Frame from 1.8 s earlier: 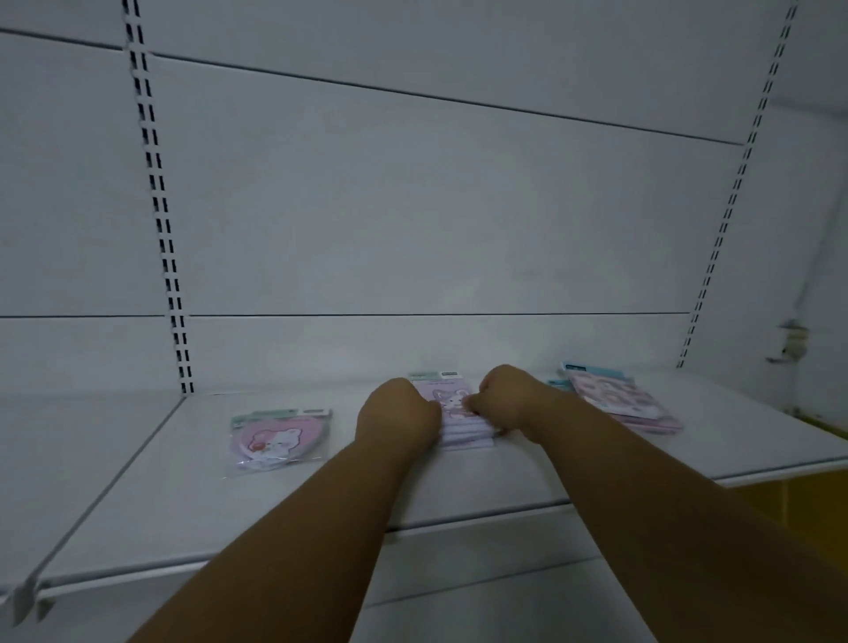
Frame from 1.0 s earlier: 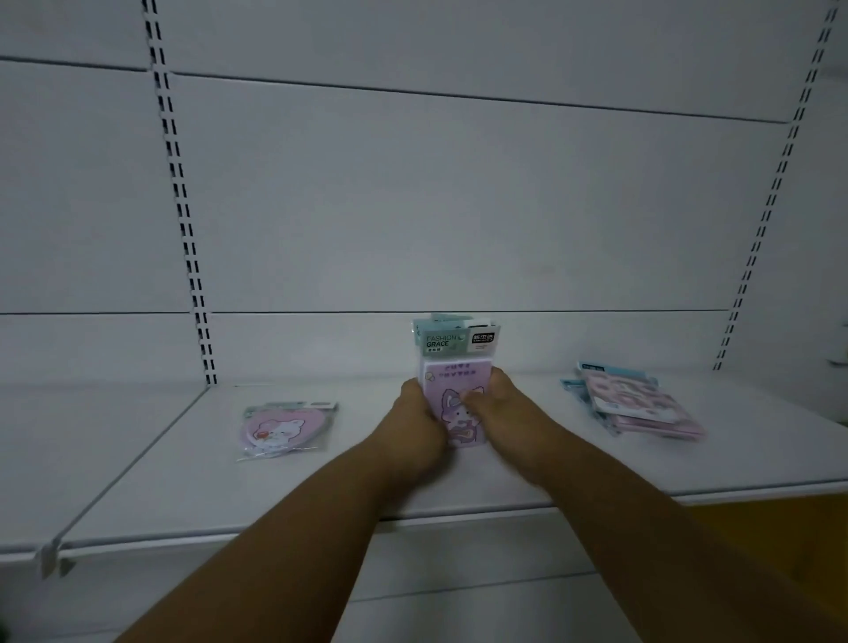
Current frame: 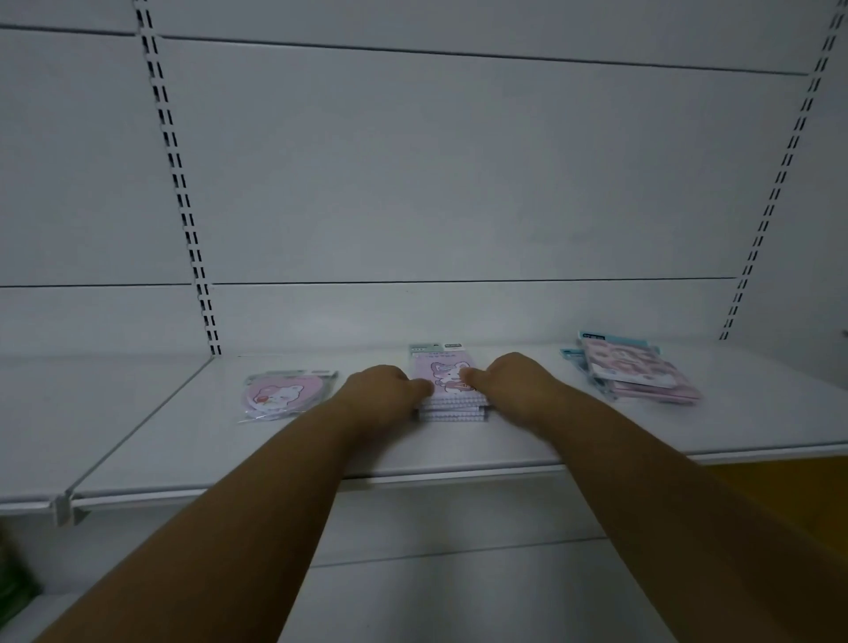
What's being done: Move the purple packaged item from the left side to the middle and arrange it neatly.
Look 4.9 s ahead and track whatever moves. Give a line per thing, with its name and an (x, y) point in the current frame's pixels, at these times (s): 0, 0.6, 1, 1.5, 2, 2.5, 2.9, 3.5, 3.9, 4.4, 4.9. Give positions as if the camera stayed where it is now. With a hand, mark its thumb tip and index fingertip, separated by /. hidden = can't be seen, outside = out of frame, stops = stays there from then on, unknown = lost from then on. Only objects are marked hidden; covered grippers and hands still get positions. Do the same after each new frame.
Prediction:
left hand: (425, 378)/(411, 399) (421, 402)/(403, 413) (420, 403)/(401, 414) (419, 406)/(405, 423) (422, 405)/(406, 415) (421, 400)/(407, 403) (426, 405)/(411, 411) (418, 394)/(408, 405) (414, 367)/(412, 380) (410, 359)/(405, 384) (419, 409)/(413, 414)
right hand: (460, 365)/(493, 398) (475, 404)/(496, 413) (471, 409)/(494, 418) (482, 404)/(499, 414) (482, 404)/(497, 408) (485, 404)/(495, 411) (482, 404)/(496, 411) (491, 397)/(498, 409) (478, 360)/(484, 380) (485, 357)/(486, 380) (480, 418)/(486, 418)

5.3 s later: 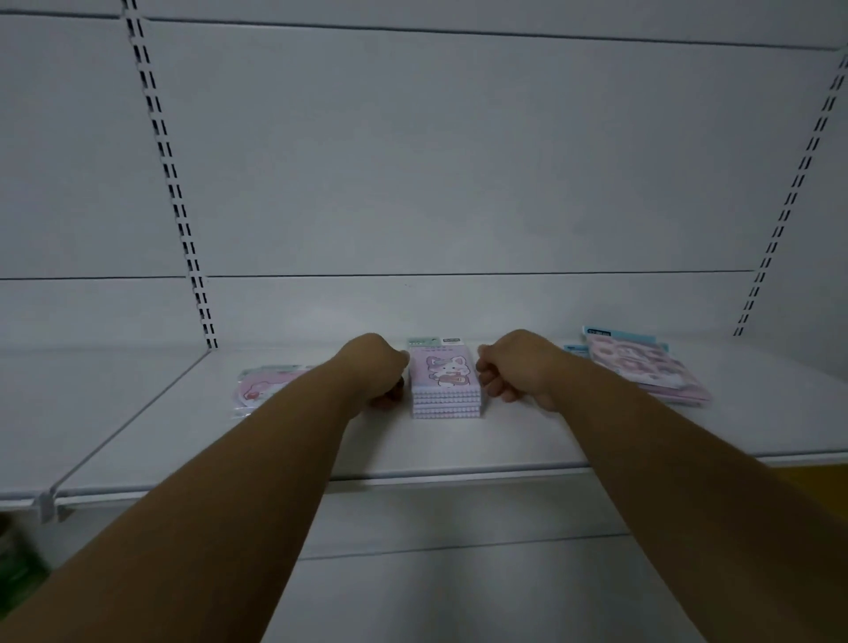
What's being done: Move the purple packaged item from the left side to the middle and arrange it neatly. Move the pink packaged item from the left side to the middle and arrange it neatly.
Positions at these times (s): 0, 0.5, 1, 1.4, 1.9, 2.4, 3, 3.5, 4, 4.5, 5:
stack of pink packs with blue headers: (641, 366) (641, 366) (641, 366) (645, 365) (628, 352) (631, 343) (636, 350) (619, 359) (626, 374) (612, 373) (615, 371)
left hand: (399, 355)/(399, 378) (411, 358)/(401, 382) (460, 319)/(452, 326) (612, 346)/(585, 360) (622, 361)/(603, 353) (637, 349)/(626, 331) (612, 387)/(604, 358) (593, 367)/(586, 382) (598, 370)/(566, 397) (581, 391)/(567, 399) (581, 379)/(568, 394)
right hand: (480, 351)/(479, 374) (470, 362)/(475, 380) (551, 321)/(551, 339) (666, 340)/(690, 360) (638, 352)/(633, 349) (635, 315)/(634, 316) (653, 366)/(645, 331) (633, 357)/(636, 371) (655, 359)/(687, 393) (652, 401)/(669, 408) (656, 384)/(672, 396)

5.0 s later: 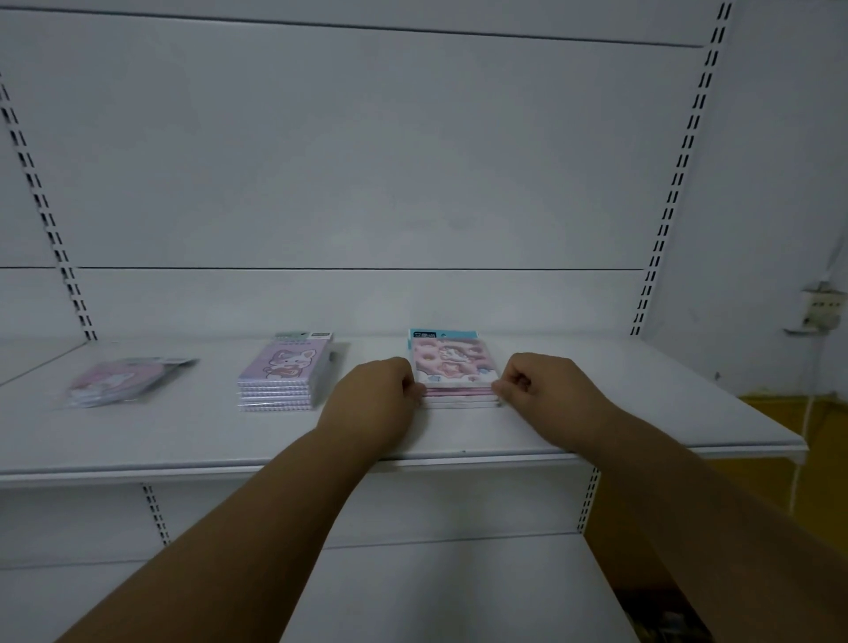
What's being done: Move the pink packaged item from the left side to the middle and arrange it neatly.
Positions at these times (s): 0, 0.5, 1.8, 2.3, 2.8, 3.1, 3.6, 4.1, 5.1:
left hand: (420, 374)/(407, 389) (417, 384)/(409, 391) (418, 362)/(402, 370) (399, 380)/(398, 388) (416, 387)/(405, 402) (390, 371)/(395, 378) (411, 366)/(398, 355) (405, 361)/(401, 352) (136, 372)/(141, 379)
right hand: (494, 380)/(509, 392) (493, 389)/(507, 397) (485, 347)/(496, 369) (498, 370)/(516, 401) (497, 400)/(506, 406) (506, 386)/(511, 396) (493, 342)/(496, 366) (488, 345)/(504, 369) (136, 289)/(165, 274)

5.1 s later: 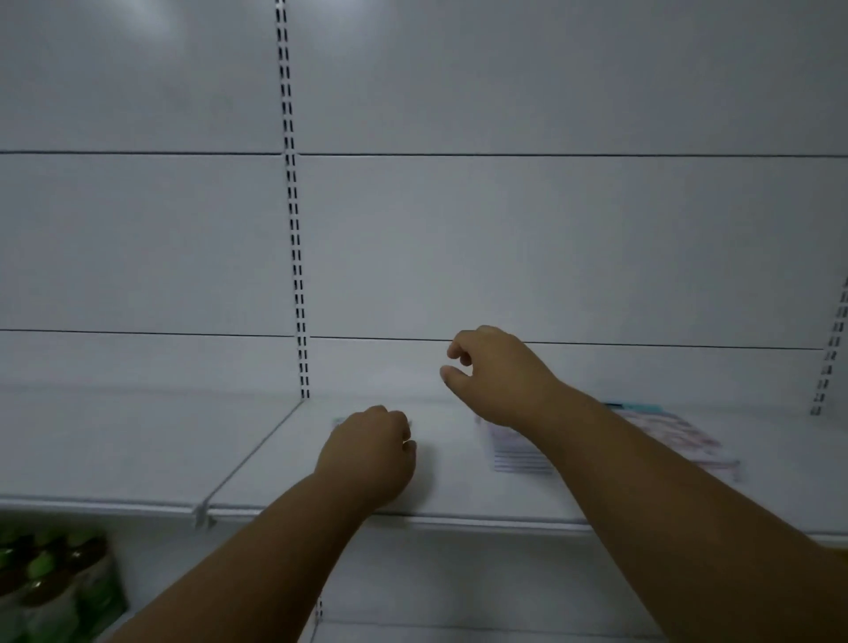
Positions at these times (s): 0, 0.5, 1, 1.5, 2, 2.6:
pink heart-shaped notepad pack: (339, 423) (369, 437) (365, 436) (371, 442) stops
left hand: (412, 430)/(405, 436) (332, 442)/(316, 447) (329, 441)/(303, 451) (326, 451)/(311, 461) (328, 454)/(320, 450) (327, 456)/(320, 442)
right hand: (441, 362)/(449, 349) (383, 450)/(401, 455) (386, 446)/(399, 460) (385, 457)/(398, 474) (385, 459)/(385, 459) (381, 457)/(387, 449)

